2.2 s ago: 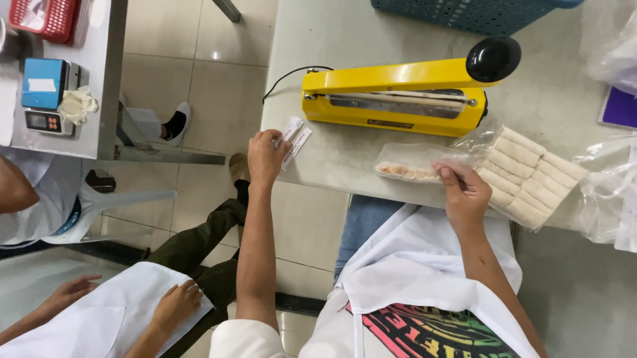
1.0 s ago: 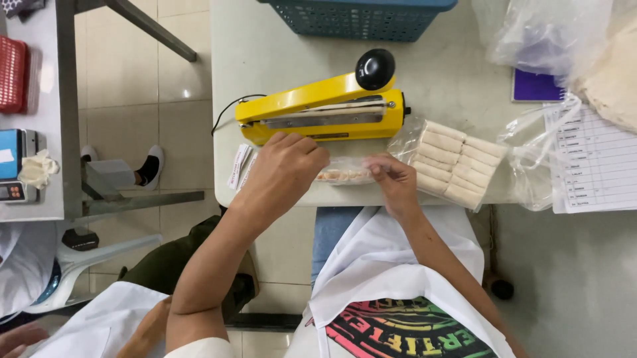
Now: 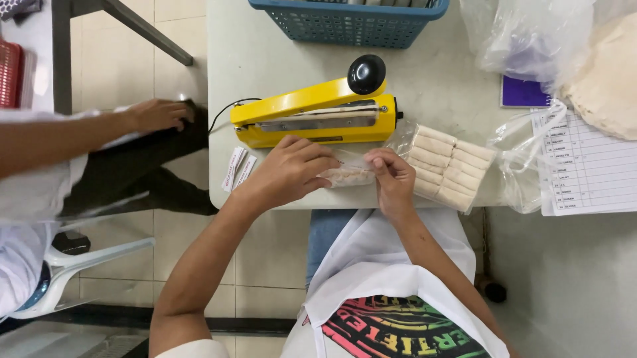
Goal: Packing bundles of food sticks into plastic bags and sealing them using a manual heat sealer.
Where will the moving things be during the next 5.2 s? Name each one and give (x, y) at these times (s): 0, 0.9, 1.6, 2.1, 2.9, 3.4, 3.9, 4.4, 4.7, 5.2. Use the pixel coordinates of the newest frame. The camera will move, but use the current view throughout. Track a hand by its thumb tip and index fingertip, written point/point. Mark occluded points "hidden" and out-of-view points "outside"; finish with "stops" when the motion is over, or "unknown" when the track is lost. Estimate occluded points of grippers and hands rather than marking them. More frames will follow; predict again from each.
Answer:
clear bag of food sticks: (346, 173) (346, 176) (344, 177) (341, 183) (329, 162) (332, 162) (323, 165) outside outside outside
clear bag of food sticks: (448, 166) (448, 166) (448, 166) (448, 166) (448, 166) (448, 166) (448, 166) (448, 166) (452, 163) (437, 178)
white printed paper label: (348, 165) (346, 170) (344, 173) (338, 139) (321, 121) (321, 121) (318, 123) hidden hidden hidden
left hand: (334, 181)/(335, 169) (329, 181)/(330, 168) (322, 181)/(323, 161) (335, 161)/(333, 155) (315, 135)/(314, 128) (319, 138)/(314, 127) (322, 146)/(317, 134) outside outside (379, 183)/(351, 131)
right hand: (375, 159)/(369, 160) (375, 164)/(369, 166) (379, 162)/(370, 163) (380, 121)/(382, 128) (359, 78)/(372, 92) (368, 79)/(370, 93) (352, 79)/(361, 73) (394, 191)/(403, 181) (398, 172)/(395, 174) (481, 178)/(482, 179)

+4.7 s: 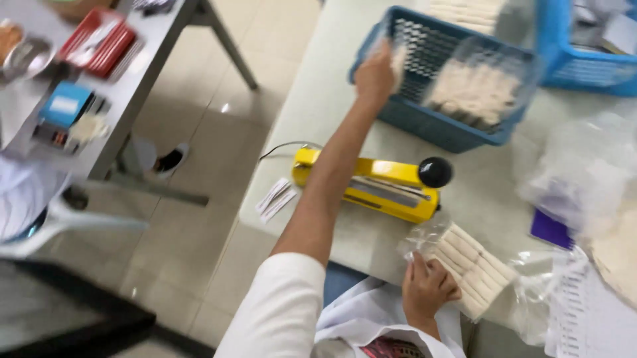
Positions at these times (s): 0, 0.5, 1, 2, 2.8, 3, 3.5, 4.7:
clear bag of food sticks: (396, 62) (376, 74) (376, 74) (376, 74) (376, 74) (376, 74) (376, 74) hidden
clear bag of food sticks: (470, 266) (456, 278) (378, 247) (390, 270) (350, 212) (349, 211) (351, 210) (347, 252)
yellow heat sealer: (368, 185) (368, 185) (368, 185) (368, 185) (368, 185) (358, 180) stops
left hand: (389, 60)/(387, 40) (412, 262)/(403, 210) (366, 243)/(369, 230) (362, 261)/(381, 250) (344, 215)/(340, 191) (343, 211)/(338, 188) (343, 210)/(337, 188) (323, 246)/(326, 225)
right hand: (417, 256)/(414, 256) (500, 292)/(499, 293) (403, 253)/(408, 240) (440, 253)/(430, 257) (446, 144)/(436, 152) (403, 149)/(413, 170) (419, 171)/(420, 185) (377, 253)/(375, 253)

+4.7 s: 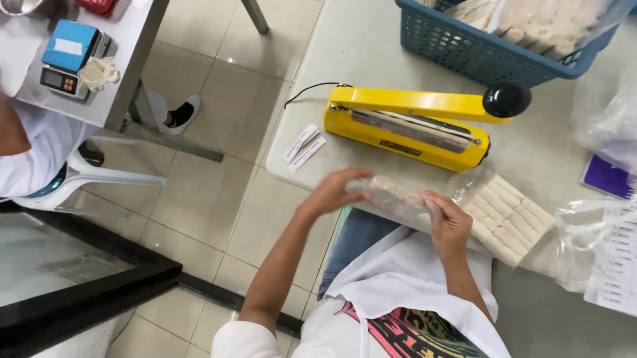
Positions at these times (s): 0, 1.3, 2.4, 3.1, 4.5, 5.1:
clear bag of food sticks: (396, 198) (405, 199) (409, 197) (436, 206) (413, 184) (410, 178)
white printed paper label: hidden (314, 158) (402, 177) (457, 202) (425, 138) (420, 135)
left hand: (363, 194)/(366, 172) (310, 174)/(303, 170) (389, 174)/(392, 173) (446, 201)/(438, 197) (419, 145)/(414, 147) (416, 137)/(412, 142)
right hand: (428, 200)/(425, 200) (433, 202)/(429, 200) (437, 202)/(433, 200) (454, 209)/(432, 197) (462, 128)/(467, 136) (468, 119)/(475, 131)

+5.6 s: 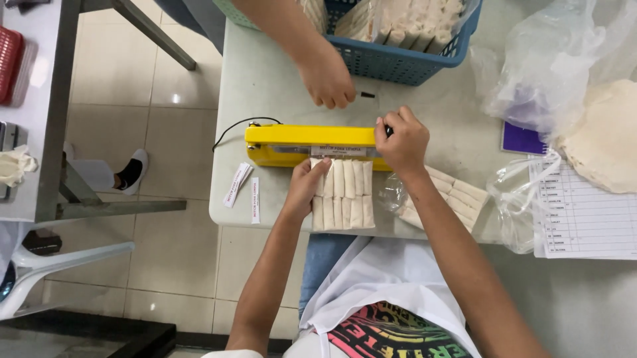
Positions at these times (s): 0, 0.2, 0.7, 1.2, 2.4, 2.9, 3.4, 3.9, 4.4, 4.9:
clear bag of food sticks: (342, 192) (342, 194) (305, 139) (328, 0) (326, 22) stops
clear bag of food sticks: (450, 202) (450, 202) (446, 205) (444, 202) (444, 202) (444, 202) (432, 203) (432, 210) (372, 219) (357, 218)
white printed paper label: (339, 151) (338, 154) (306, 82) hidden hidden hidden hidden hidden hidden hidden
left hand: (335, 157)/(334, 161) (335, 157)/(333, 162) (298, 107)/(281, 113) outside unknown
right hand: (378, 122)/(385, 132) (379, 119)/(384, 131) (434, 194)/(437, 178) (499, 250)/(496, 243) (502, 247)/(497, 237) (446, 202)/(459, 178) (430, 180)/(438, 172) (445, 202)/(445, 201) (388, 221)/(394, 213) (383, 214)/(385, 210)

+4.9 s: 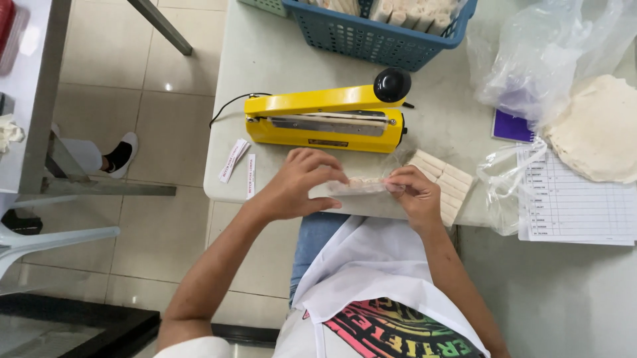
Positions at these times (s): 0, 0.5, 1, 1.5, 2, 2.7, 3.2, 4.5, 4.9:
clear bag of food sticks: (360, 186) (364, 185) (365, 189) (368, 188) (359, 182) (358, 198) (335, 153) (324, 154) (322, 153)
left hand: (340, 204)/(343, 184) (335, 194)/(335, 189) (329, 200)/(331, 196) (338, 197)/(332, 189) (346, 199)/(338, 160) (347, 216)/(348, 181) (329, 148)/(327, 141) (314, 143)/(314, 140) (316, 143)/(314, 134)
right hand: (385, 186)/(387, 182) (397, 184)/(396, 184) (407, 186)/(397, 190) (403, 196)/(405, 189) (366, 192)/(366, 176) (386, 183)/(378, 182) (365, 104)/(374, 97) (379, 94)/(384, 112) (378, 87)/(384, 93)

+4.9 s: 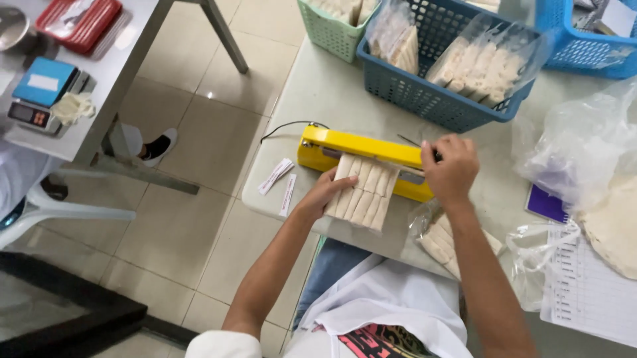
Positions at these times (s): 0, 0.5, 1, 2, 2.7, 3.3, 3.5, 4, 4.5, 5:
clear bag of food sticks: (362, 191) (375, 213) (379, 221) (381, 221) (387, 221) (388, 219) (388, 220) (397, 224) stops
white printed paper label: (288, 195) (288, 195) (288, 195) (371, 203) (385, 205) (390, 203) (391, 206) (409, 219) (412, 224) (412, 224)
left hand: (359, 181)/(356, 171) (361, 222)/(363, 202) (289, 204)/(258, 192) (363, 197)/(366, 197) (382, 197)/(383, 197) (374, 194)/(379, 193) (378, 197)/(380, 198) (403, 208)/(402, 207) (396, 222)/(391, 219) (394, 221)/(397, 215)
right hand: (426, 144)/(431, 150) (402, 208)/(400, 207) (405, 227)/(405, 224) (419, 228)/(406, 224) (422, 229)/(404, 225) (423, 227)/(407, 227) (423, 227)/(406, 226) (422, 224)/(409, 227) (425, 221)/(411, 226) (429, 218)/(414, 216)

